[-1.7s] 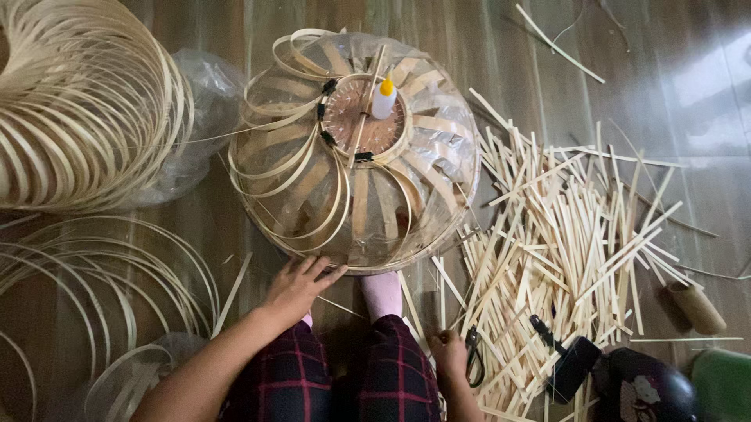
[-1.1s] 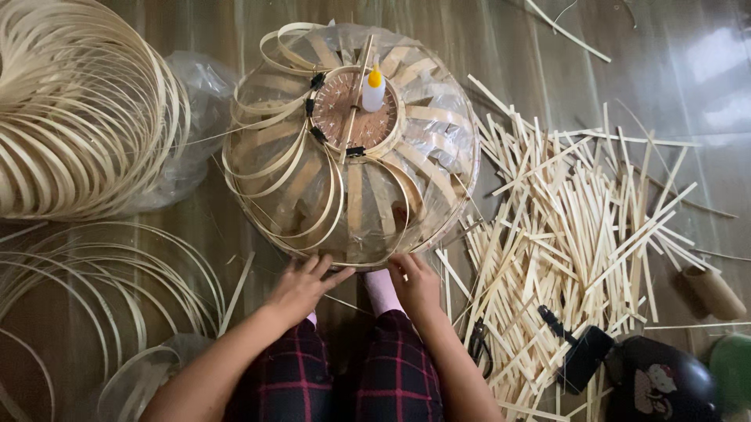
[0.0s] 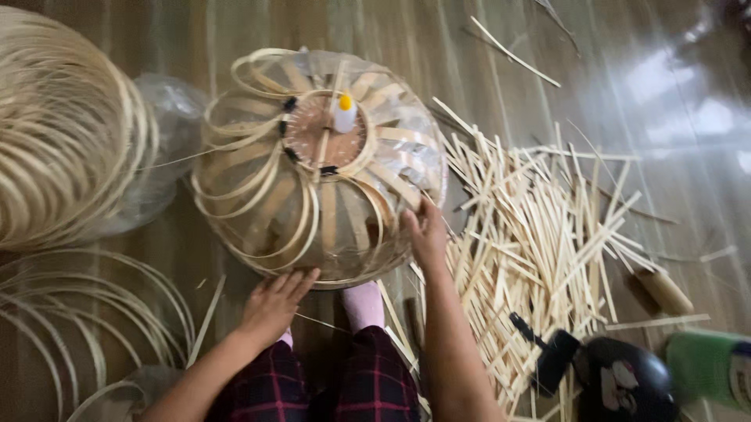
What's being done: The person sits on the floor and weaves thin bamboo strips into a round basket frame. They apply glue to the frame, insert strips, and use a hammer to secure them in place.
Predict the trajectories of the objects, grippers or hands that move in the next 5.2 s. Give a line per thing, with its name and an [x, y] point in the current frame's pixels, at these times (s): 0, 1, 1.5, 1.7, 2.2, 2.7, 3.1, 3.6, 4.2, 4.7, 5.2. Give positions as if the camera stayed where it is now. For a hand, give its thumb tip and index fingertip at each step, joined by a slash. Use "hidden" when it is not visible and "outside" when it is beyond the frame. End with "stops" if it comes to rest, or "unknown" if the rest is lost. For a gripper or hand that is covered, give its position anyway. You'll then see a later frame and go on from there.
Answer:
round bamboo basket frame: [319, 168] [307, 177] [309, 196] stops
thin bamboo strip: hidden hidden hidden hidden [488, 250] [483, 257] [474, 263] [501, 261] [422, 211] [417, 159] [365, 268]
left hand: [291, 301]/[314, 271] [211, 285]/[199, 272] [203, 303]/[195, 293] [197, 299]/[191, 290] [187, 304]/[181, 293] [189, 302]/[183, 292] [196, 302]/[193, 291] [209, 284]/[207, 263] [269, 271]/[264, 240] [271, 268]/[265, 239] [332, 277]/[334, 251]
right hand: [407, 213]/[420, 198] [394, 328]/[388, 321] [401, 366]/[412, 377] [427, 368]/[427, 376] [471, 284]/[477, 282] [462, 290]/[465, 289] [437, 292]/[446, 291] [499, 301]/[500, 297] [435, 247]/[433, 247] [418, 186]/[419, 194] [411, 261]/[397, 272]

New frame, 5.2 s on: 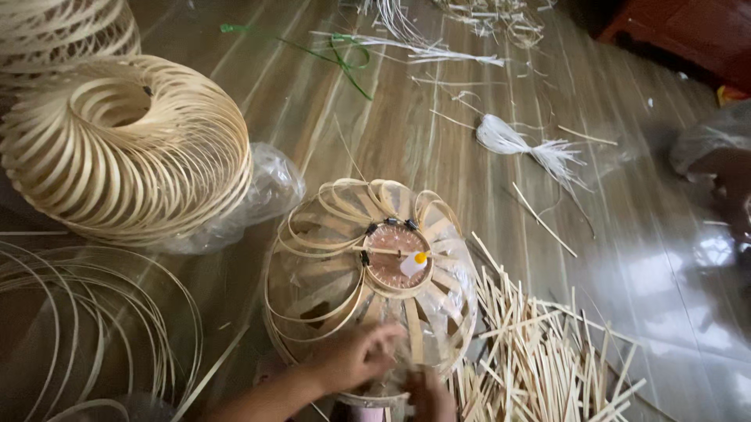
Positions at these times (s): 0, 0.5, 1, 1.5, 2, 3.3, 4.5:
thin bamboo strip: [397, 358] [373, 342] [409, 357] [421, 363] [424, 366] [423, 370] [411, 376]
thin bamboo strip: hidden [420, 355] [456, 364] [465, 372] hidden hidden [431, 331]
left hand: [388, 357]/[394, 334] [359, 319]/[364, 315] [385, 351]/[398, 321] [396, 356]/[406, 320] [395, 354]/[406, 318] [394, 353]/[405, 325] [394, 353]/[403, 327]
right hand: [427, 366]/[409, 372] [403, 397]/[397, 385] [436, 397]/[435, 381] [441, 412]/[441, 391] [448, 415]/[446, 398] [461, 406]/[452, 394] [454, 363]/[454, 350]

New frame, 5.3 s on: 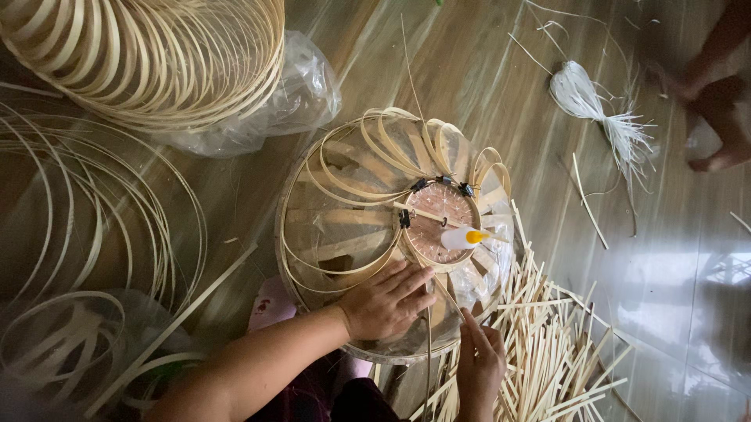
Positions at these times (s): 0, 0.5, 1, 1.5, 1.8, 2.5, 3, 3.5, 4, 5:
glue bottle with yellow cap: [462, 238] [462, 238] [462, 238] [462, 238] [462, 238] [463, 240] [446, 303] [437, 300] [436, 299] [447, 294]
thin bamboo strip: [429, 346] [429, 344] [428, 344] [429, 345] [428, 344] [430, 345] [431, 345] [431, 358] [430, 364] [433, 348]
right hand: [463, 328]/[468, 313] [463, 329]/[467, 313] [462, 328]/[465, 315] [461, 328]/[464, 313] [462, 325]/[462, 312] [446, 245]/[472, 235] [438, 310]/[463, 294] [429, 300]/[452, 288] [427, 300]/[451, 290] [439, 299]/[458, 285]

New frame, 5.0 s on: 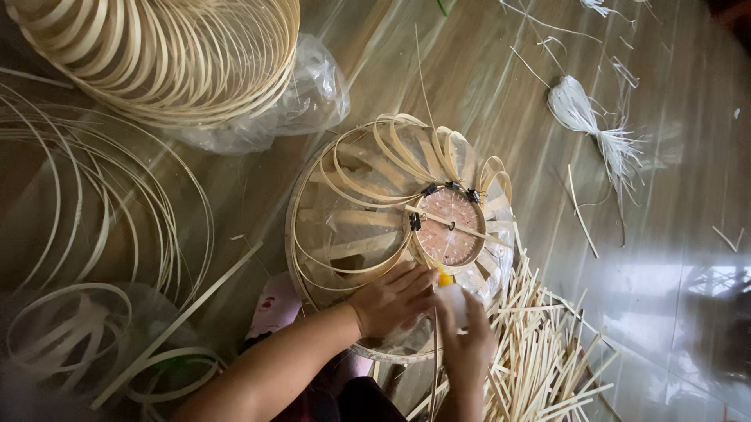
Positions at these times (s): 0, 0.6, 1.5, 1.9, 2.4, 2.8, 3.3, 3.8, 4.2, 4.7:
glue bottle with yellow cap: [452, 299] [473, 258] [473, 216] [458, 199] stops
thin bamboo strip: [435, 352] hidden hidden [463, 357] [470, 365] [468, 362] [463, 361] [446, 358] [425, 356] [418, 342]
thin bamboo strip: hidden hidden [494, 371] [493, 358] [491, 341] [487, 335] [483, 337] [481, 346] [457, 334] hidden
black binder clip: hidden hidden hidden hidden hidden hidden hidden [467, 410] [494, 330] [416, 256]
left hand: [423, 313]/[438, 294] [414, 310]/[435, 286] [409, 319]/[434, 299] [416, 311]/[437, 292] [416, 309]/[435, 293] [414, 308]/[431, 290] [409, 310]/[428, 293] [404, 309]/[429, 290] [404, 318]/[424, 299] [403, 322]/[419, 301]
right hand: [443, 303]/[462, 290] [458, 264]/[480, 240] [449, 215]/[483, 202] [509, 341]/[518, 333] [386, 400]/[389, 398] [396, 394]/[398, 392] [393, 327]/[398, 313] [464, 411]/[465, 403] [485, 332]/[505, 328] [409, 252]/[426, 247]

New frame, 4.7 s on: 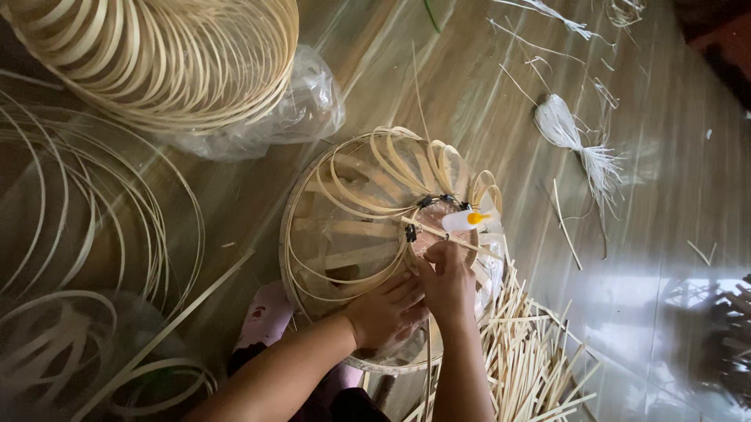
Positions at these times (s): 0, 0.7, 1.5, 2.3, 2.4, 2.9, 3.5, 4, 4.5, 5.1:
thin bamboo strip: [429, 346] [428, 348] [453, 353] [460, 343] [460, 343] [438, 321] [432, 313] [429, 311] [425, 309] [424, 305]
thin bamboo strip: hidden hidden [471, 332] [477, 315] stops
left hand: [413, 327]/[428, 307] [415, 333]/[432, 311] [425, 318]/[441, 302] [336, 328]/[347, 325] [307, 318]/[318, 312] [297, 310]/[315, 301] [297, 312]/[317, 301] [293, 310]/[318, 296] stops
right hand: [417, 260]/[433, 255] [442, 284]/[464, 261] [421, 359]/[419, 348] outside/[400, 414] [399, 416]/[400, 401] [350, 330]/[351, 329] [343, 325]/[348, 326] [339, 322]/[345, 324] [339, 326]/[340, 323] [334, 321]/[337, 322]

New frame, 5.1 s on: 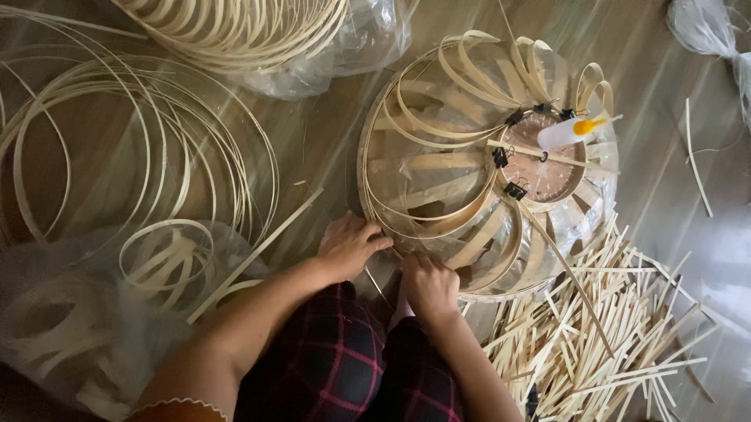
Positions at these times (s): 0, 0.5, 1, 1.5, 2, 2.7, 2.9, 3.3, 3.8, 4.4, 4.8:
knife with brown handle: [454, 337] [454, 337] [454, 337] [454, 337] [454, 337] [454, 337] [454, 337] [454, 337] [454, 337] [436, 341] [518, 364]
left hand: [369, 250]/[388, 243] [370, 250]/[389, 244] [366, 245]/[387, 237] [373, 248]/[387, 239] [371, 244]/[387, 238] [359, 244]/[385, 234] [364, 242]/[385, 231] [365, 246]/[383, 232] [357, 254]/[397, 239] [363, 253]/[400, 239] [376, 245]/[415, 243]
right hand: [407, 267]/[410, 268] [411, 270]/[412, 269] [408, 269]/[410, 252] [402, 274]/[403, 275] [409, 273]/[412, 263] [407, 268]/[409, 254] [408, 266]/[410, 256] [403, 269]/[406, 255] [497, 333]/[500, 327] [431, 340]/[443, 346] [488, 344]/[492, 339]

